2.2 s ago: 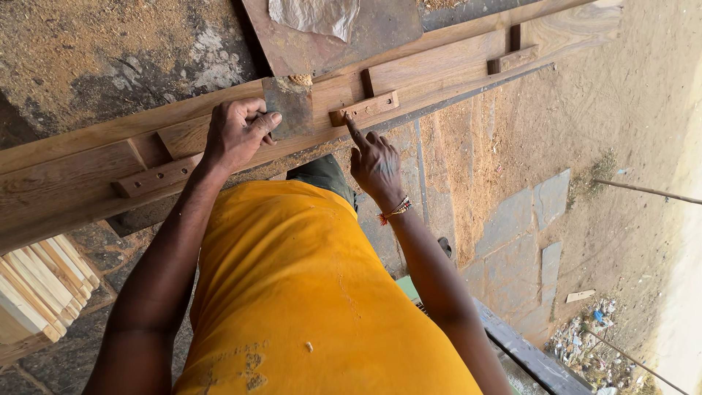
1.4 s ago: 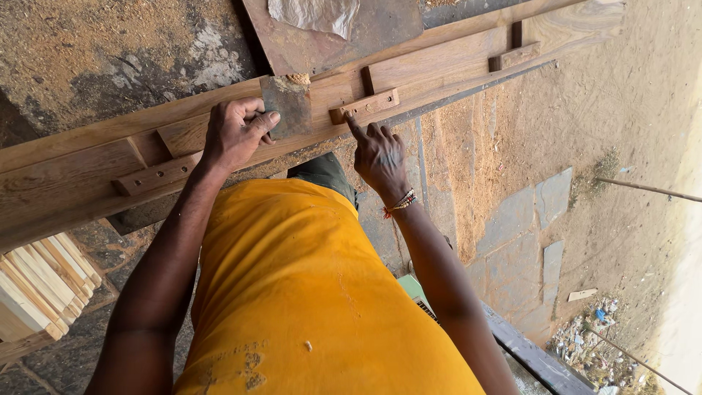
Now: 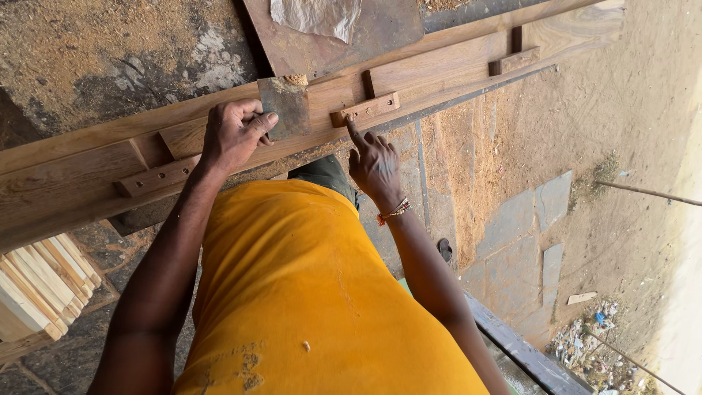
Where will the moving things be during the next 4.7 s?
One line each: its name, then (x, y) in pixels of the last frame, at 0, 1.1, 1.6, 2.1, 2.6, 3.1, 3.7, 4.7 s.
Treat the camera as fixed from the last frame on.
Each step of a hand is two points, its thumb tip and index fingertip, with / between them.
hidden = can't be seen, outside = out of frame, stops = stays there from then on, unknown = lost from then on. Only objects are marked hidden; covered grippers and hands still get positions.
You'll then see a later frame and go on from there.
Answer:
flat metal putty scraper: (283, 108) (283, 107) (279, 105) (283, 104) (297, 118) (301, 126) (295, 119) (288, 115)
left hand: (284, 105)/(276, 119) (285, 106)/(277, 121) (282, 104)/(274, 118) (282, 103)/(276, 117) (296, 118)/(287, 131) (300, 124)/(291, 137) (294, 118)/(283, 133) (289, 113)/(279, 129)
right hand: (349, 146)/(346, 108) (349, 136)/(346, 101) (361, 127)/(344, 99) (359, 140)/(346, 110) (351, 134)/(346, 104) (355, 127)/(350, 101) (358, 145)/(346, 106) (345, 145)/(339, 108)

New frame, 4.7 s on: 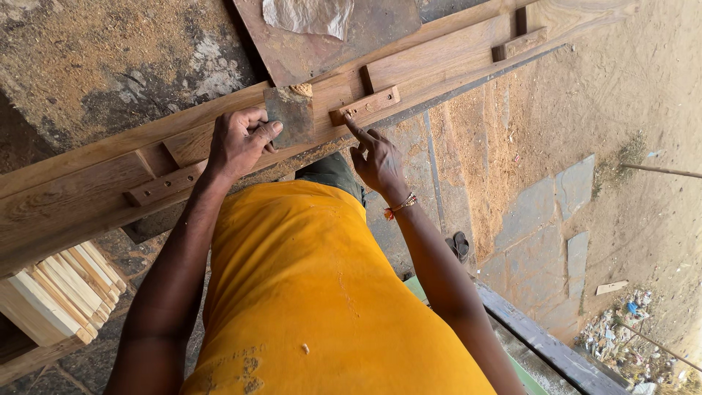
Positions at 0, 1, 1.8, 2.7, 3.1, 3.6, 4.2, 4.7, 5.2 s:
right hand: (349, 143)/(340, 106) (353, 137)/(349, 104) (354, 137)/(356, 100) (357, 143)/(349, 110) (352, 140)/(356, 99) (362, 133)/(358, 96) (363, 137)/(353, 101) (364, 133)/(358, 104) (340, 142)/(351, 93)

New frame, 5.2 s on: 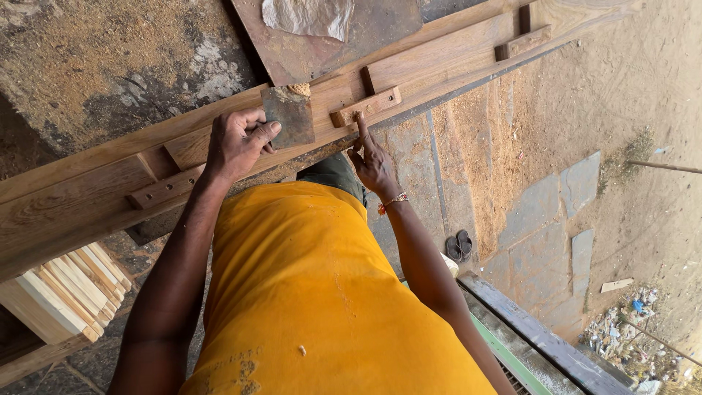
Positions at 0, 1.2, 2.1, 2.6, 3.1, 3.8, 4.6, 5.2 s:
flat metal putty scraper: (288, 116) (291, 117) (292, 114) (304, 123) (303, 126) (307, 127) (298, 122) (295, 120)
left hand: (286, 115)/(279, 129) (292, 116)/(285, 128) (290, 114)/(283, 128) (302, 123)/(293, 136) (301, 126)/(291, 138) (304, 126)/(294, 140) (296, 121)/(288, 136) (294, 120)/(285, 136)
right hand: (341, 143)/(352, 94) (370, 129)/(364, 94) (374, 136)/(354, 98) (345, 130)/(335, 102) (356, 128)/(354, 105) (349, 133)/(343, 113) (374, 138)/(355, 102) (362, 130)/(348, 103)

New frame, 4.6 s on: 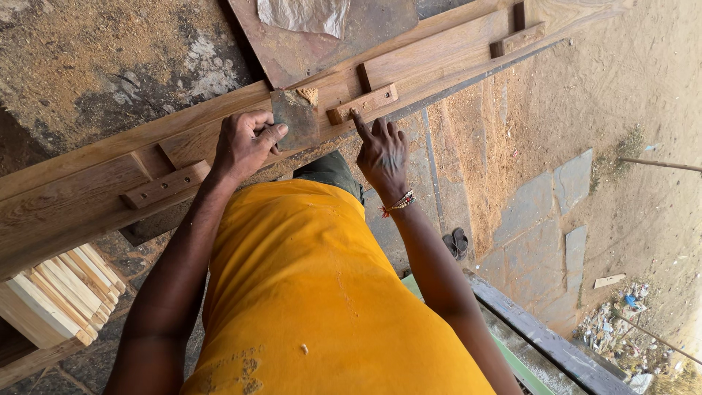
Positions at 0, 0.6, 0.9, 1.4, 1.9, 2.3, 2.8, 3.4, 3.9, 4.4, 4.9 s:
right hand: (370, 136)/(351, 100) (358, 128)/(344, 101) (359, 127)/(350, 99) (348, 125)/(342, 94) (347, 138)/(346, 105) (359, 131)/(352, 98) (364, 127)/(356, 98) (362, 143)/(347, 108) (338, 133)/(329, 103) (347, 135)/(345, 109) (353, 132)/(344, 104)

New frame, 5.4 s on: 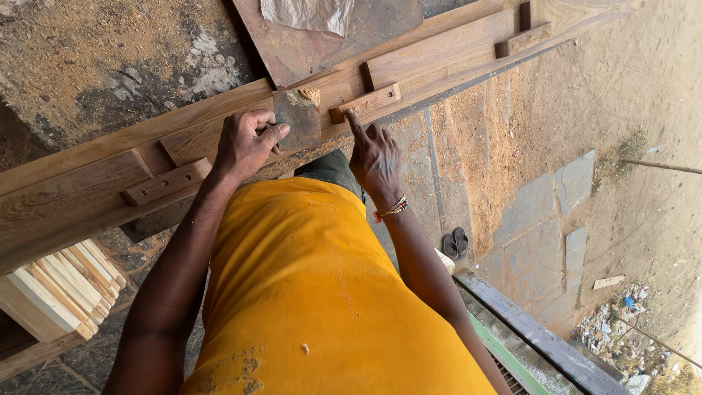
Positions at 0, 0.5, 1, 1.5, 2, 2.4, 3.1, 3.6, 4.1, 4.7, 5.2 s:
flat metal putty scraper: (296, 120) (294, 119) (293, 119) (293, 120) (308, 129) (310, 132) (303, 127) (292, 121) (297, 122) (287, 120) (314, 120)
left hand: (294, 119)/(282, 136) (290, 119)/(283, 135) (292, 119)/(283, 135) (291, 118)/(280, 136) (304, 130)/(292, 141) (308, 131)/(294, 142) (299, 128)/(289, 141) (290, 123)/(275, 143) (290, 126)/(276, 143) (287, 124)/(278, 134) (313, 119)/(292, 137)
right hand: (358, 133)/(347, 102) (348, 139)/(338, 104) (351, 135)/(341, 114) (360, 132)/(350, 114) (342, 137)/(339, 110) (340, 137)/(335, 117) (381, 111)/(386, 80) (392, 116)/(390, 85) (381, 118)/(382, 82) (354, 126)/(358, 97) (334, 132)/(338, 99)

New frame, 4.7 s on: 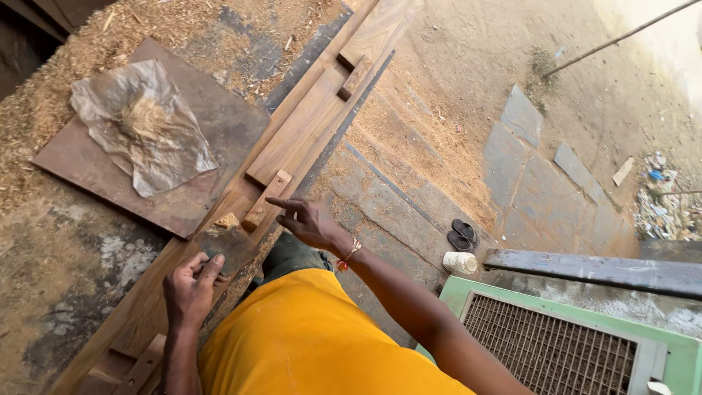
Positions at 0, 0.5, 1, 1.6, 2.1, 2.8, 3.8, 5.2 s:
flat metal putty scraper: (222, 248) (238, 236) (235, 236) (229, 239) (227, 241) (225, 242) (220, 241) (219, 243)
left hand: (222, 252)/(222, 263) (234, 237)/(230, 260) (231, 238)/(228, 257) (227, 241)/(224, 264) (224, 243)/(223, 266) (223, 244)/(220, 266) (219, 242)/(217, 268) (216, 245)/(217, 268)
right hand: (276, 216)/(265, 194) (261, 233)/(246, 208) (286, 207)/(276, 190) (306, 193)/(285, 171) (302, 193)/(278, 173) (295, 200)/(280, 172) (297, 199)/(279, 172) (283, 205)/(279, 167)

